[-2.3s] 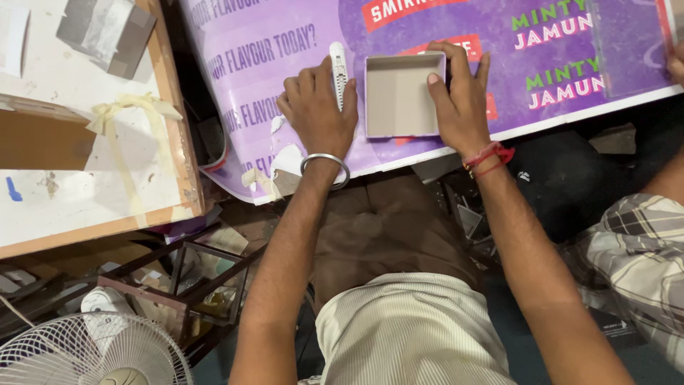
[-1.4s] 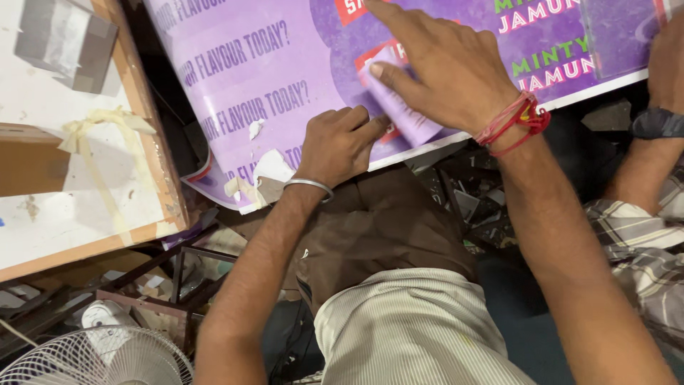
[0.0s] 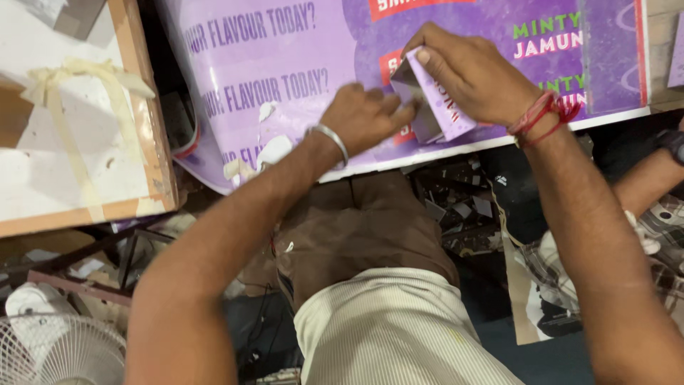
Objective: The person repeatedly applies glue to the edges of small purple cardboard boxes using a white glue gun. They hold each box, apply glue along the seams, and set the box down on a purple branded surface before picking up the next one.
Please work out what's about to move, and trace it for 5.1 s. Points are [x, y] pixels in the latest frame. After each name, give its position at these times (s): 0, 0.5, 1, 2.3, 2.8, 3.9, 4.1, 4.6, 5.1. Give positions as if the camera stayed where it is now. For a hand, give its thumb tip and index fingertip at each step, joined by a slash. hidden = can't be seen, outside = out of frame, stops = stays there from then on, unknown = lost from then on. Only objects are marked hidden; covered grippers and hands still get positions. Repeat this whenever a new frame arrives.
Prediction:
white flat stick tool: hidden hidden hidden [385, 104] hidden hidden hidden [383, 118] [388, 122]
small purple cardboard box: [433, 96] [429, 101] [427, 95] [405, 85] [412, 90] [398, 89] stops
left hand: [393, 122]/[410, 107] [391, 134]/[411, 115] [399, 152]/[416, 132] [379, 116]/[377, 96] [350, 115]/[370, 91] [347, 102]/[354, 90] [361, 111]/[364, 92] [381, 130]/[377, 105] [394, 155]/[400, 117]
right hand: [418, 56]/[413, 59] [414, 53]/[408, 54] [417, 51]/[412, 59] [413, 122]/[443, 89] [418, 123]/[448, 93] [403, 127]/[431, 90] [403, 127]/[433, 87] [408, 143]/[434, 96] [410, 135]/[441, 93]

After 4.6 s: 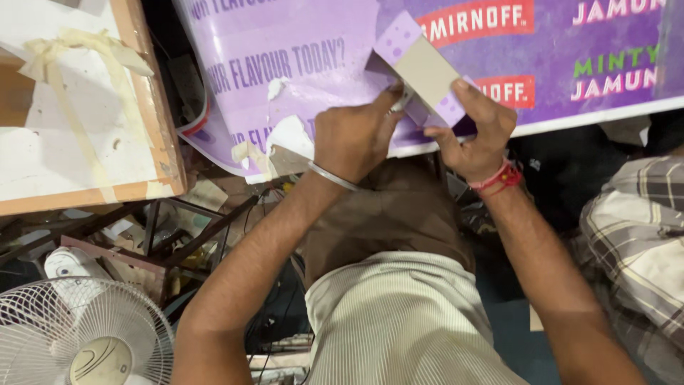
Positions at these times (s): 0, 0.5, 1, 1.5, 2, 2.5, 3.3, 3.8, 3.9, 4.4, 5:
white flat stick tool: [400, 103] [405, 108] [410, 113] [415, 118] [418, 130] [410, 130] hidden hidden hidden hidden [410, 143]
small purple cardboard box: [419, 73] [420, 72] [423, 79] [428, 84] [425, 94] [426, 72] [431, 90] [431, 88] [430, 85] [427, 83] [431, 79]
left hand: [396, 115]/[395, 88] [407, 144]/[418, 104] [400, 140]/[417, 102] [398, 152]/[407, 117] [403, 152]/[414, 111] [413, 141]/[414, 107] [389, 118]/[385, 87] [361, 116]/[374, 81] [389, 126]/[397, 101] [394, 119]/[409, 84] [412, 160]/[420, 126]
right hand: [424, 133]/[458, 83] [427, 125]/[467, 80] [427, 135]/[468, 91] [436, 141]/[476, 98] [436, 150]/[475, 105] [438, 123]/[488, 77] [424, 126]/[461, 97] [420, 133]/[461, 101] [420, 132]/[461, 102] [421, 133]/[460, 102] [423, 128]/[461, 94]

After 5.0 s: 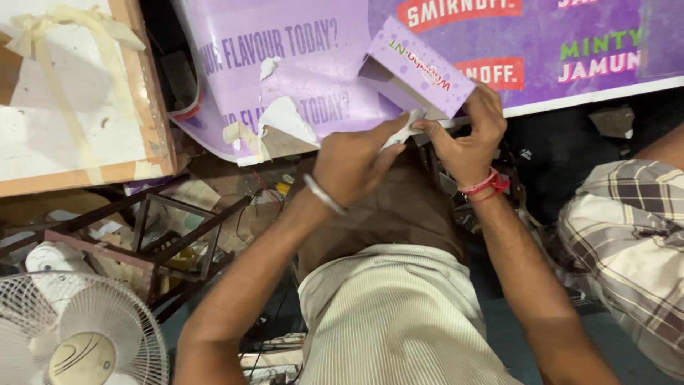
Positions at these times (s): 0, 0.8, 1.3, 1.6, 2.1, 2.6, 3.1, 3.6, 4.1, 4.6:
white flat stick tool: [398, 135] [311, 82] [311, 81] [313, 82] [312, 84] [312, 80] [294, 76] [292, 77] [300, 76] [305, 73]
small purple cardboard box: [417, 71] [385, 70] [384, 72] [382, 79] [375, 80] [379, 86] [384, 156] hidden hidden hidden
small purple cardboard box: hidden hidden hidden hidden hidden outside outside outside [477, 72] [480, 72]
left hand: [401, 152]/[406, 117] [314, 91]/[299, 57] [315, 89]/[300, 57] [316, 92]/[301, 58] [318, 89]/[302, 58] [318, 91]/[301, 58] [298, 87]/[275, 57] [298, 88]/[274, 59] [305, 88]/[282, 58] [313, 83]/[292, 54]
right hand: [411, 119]/[447, 84] [455, 90]/[396, 83] [454, 89]/[387, 89] [450, 95]/[411, 82] [407, 53]/[414, 11] [399, 27]/[403, 28] [388, 107]/[384, 90] outside [487, 87]/[489, 83] [441, 69]/[437, 44]

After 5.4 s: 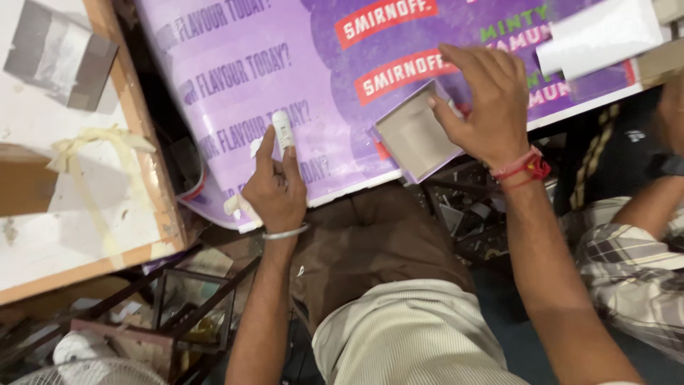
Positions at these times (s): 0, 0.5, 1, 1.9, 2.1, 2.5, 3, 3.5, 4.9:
white flat stick tool: [284, 139] [284, 140] [280, 139] [371, 155] [378, 158] [370, 179] hidden hidden [320, 136]
small purple cardboard box: [420, 132] [418, 137] [423, 130] [375, 108] [368, 111] [396, 126] [404, 138] [407, 147] [403, 101]
left hand: [290, 148]/[268, 125] [290, 148]/[268, 129] [287, 144]/[261, 126] [368, 157]/[366, 139] [365, 163]/[369, 151] [362, 177]/[368, 158] [373, 170]/[380, 149] [373, 169]/[376, 148] [324, 139]/[317, 130]
right hand: [432, 97]/[440, 48] [421, 90]/[430, 84] [483, 123]/[526, 101] [397, 129]/[433, 76] [393, 121]/[408, 77] [415, 95]/[399, 76] [373, 112]/[381, 106] [371, 123]/[381, 114] [421, 101]/[416, 69]

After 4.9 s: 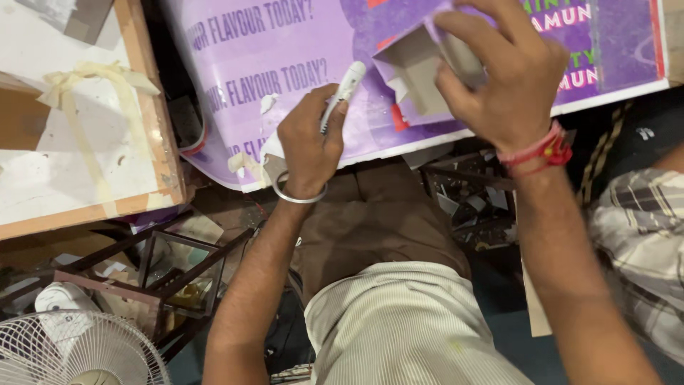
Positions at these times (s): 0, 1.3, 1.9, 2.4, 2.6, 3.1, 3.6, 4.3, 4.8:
white flat stick tool: [340, 98] [296, 82] [272, 28] stops
small purple cardboard box: [430, 70] [400, 84] [428, 78] [417, 75] [418, 71] [412, 78] stops
left hand: [343, 104]/[336, 94] [308, 100]/[273, 76] [408, 122]/[395, 107] [414, 115]/[403, 107] [413, 122]/[422, 102] [413, 124]/[392, 119] [407, 129]/[404, 115] [410, 124]/[393, 119] [402, 136]/[418, 123]
right hand: [450, 69]/[450, 30] [434, 42]/[452, 7] [423, 122]/[433, 124] [430, 113]/[431, 99] [431, 112]/[430, 102] [427, 116]/[441, 110] [426, 125]/[427, 111] [421, 119]/[433, 111] [416, 119]/[431, 113]

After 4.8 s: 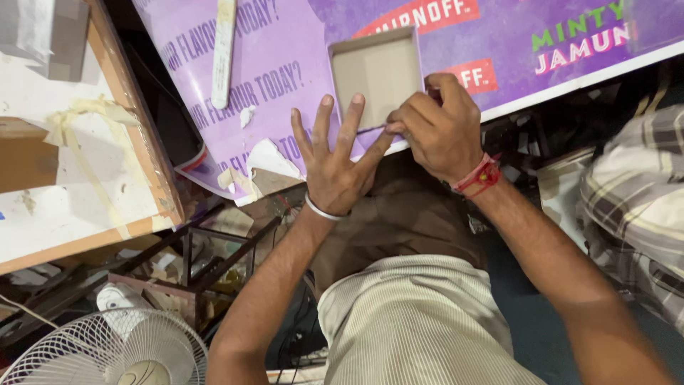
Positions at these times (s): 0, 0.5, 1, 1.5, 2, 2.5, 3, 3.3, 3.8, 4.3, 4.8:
white flat stick tool: [223, 51] [223, 51] [223, 51] [236, 56] [256, 84] [332, 105] [366, 124] [371, 128] [329, 93] [319, 113] [336, 114]
small purple cardboard box: [376, 80] [369, 88] [379, 83] [356, 98] [365, 72] [342, 71] [345, 82] [337, 83] [329, 77] [381, 85] [387, 84]
left hand: [376, 142]/[390, 128] [386, 126]/[376, 133] [397, 140]/[384, 119] [254, 85]/[219, 69] [268, 94]/[254, 91] [337, 126]/[342, 110] [351, 136]/[350, 118] [357, 133]/[356, 124] [344, 131]/[340, 110] [334, 127]/[327, 113] [337, 119]/[330, 110]
right hand: [385, 126]/[401, 118] [384, 124]/[397, 110] [394, 123]/[404, 103] [380, 125]/[416, 66] [399, 42]/[366, 14] [350, 87]/[336, 1] [353, 88]/[324, 17] [340, 84]/[308, 12] [331, 78]/[302, 3] [375, 134]/[404, 77] [383, 126]/[398, 83]

